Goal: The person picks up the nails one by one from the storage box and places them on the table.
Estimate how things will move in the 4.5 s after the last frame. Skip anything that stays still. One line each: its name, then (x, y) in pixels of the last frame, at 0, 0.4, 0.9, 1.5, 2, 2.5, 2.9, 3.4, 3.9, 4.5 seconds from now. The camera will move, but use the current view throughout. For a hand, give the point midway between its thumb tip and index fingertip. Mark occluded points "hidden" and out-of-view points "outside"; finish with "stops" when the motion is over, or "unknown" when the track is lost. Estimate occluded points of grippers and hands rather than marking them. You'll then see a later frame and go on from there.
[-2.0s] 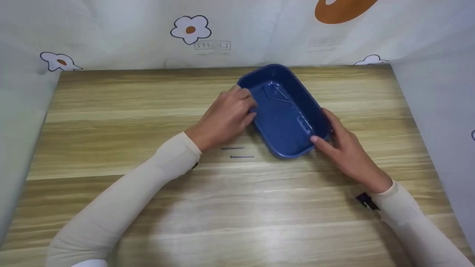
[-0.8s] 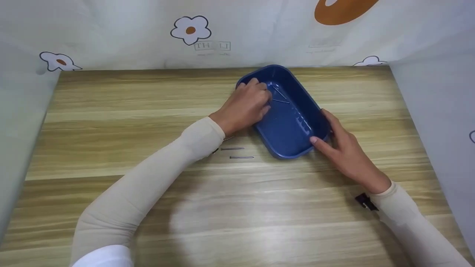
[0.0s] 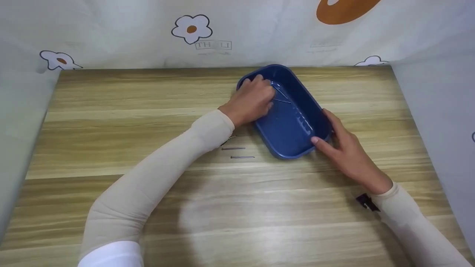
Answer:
thin metal nail: (281, 101) (281, 101) (281, 101) (281, 101) (284, 102) (286, 105) (278, 108) (272, 112) (263, 116) (241, 124)
left hand: (267, 103) (270, 102) (272, 99) (276, 99) (276, 100) (276, 104) (267, 106) (259, 108) (247, 113) (228, 123)

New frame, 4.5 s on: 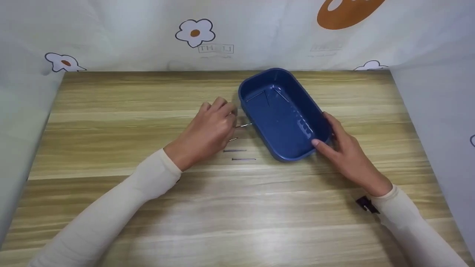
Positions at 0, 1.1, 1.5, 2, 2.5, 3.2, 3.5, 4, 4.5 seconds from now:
thin metal nail: (243, 126) (222, 137) (222, 138) (223, 138) hidden hidden hidden hidden hidden
left hand: (230, 125) (209, 137) (210, 136) (212, 137) (228, 130) (251, 114) (258, 110) (262, 103) (266, 101)

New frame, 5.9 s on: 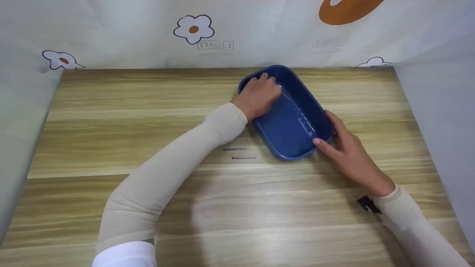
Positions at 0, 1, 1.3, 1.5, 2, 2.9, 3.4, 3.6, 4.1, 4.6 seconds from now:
thin metal nail: hidden hidden hidden hidden hidden hidden hidden hidden (232, 111) (225, 123)
left hand: (269, 97) (270, 97) (270, 99) (269, 100) (271, 98) (264, 97) (250, 98) (242, 100) (222, 108) (215, 123)

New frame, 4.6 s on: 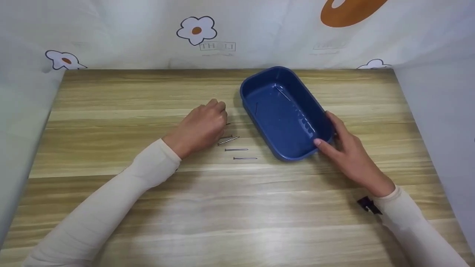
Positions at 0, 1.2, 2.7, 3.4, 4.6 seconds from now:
left hand: (217, 124) (218, 124) (257, 108) (261, 100) (265, 100)

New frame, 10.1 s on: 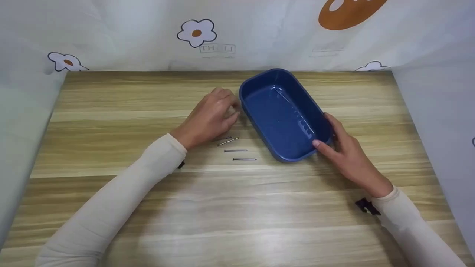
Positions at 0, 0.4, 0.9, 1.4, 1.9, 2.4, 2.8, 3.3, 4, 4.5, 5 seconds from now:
thin metal nail: (283, 96) (283, 96) (283, 96) (283, 96) (283, 96) hidden hidden hidden (282, 102) (283, 107) (277, 111)
left hand: (234, 112) (252, 110) (267, 108) (273, 106) (272, 100) (274, 97) (275, 97) (274, 96) (274, 97) (271, 105) (261, 107)

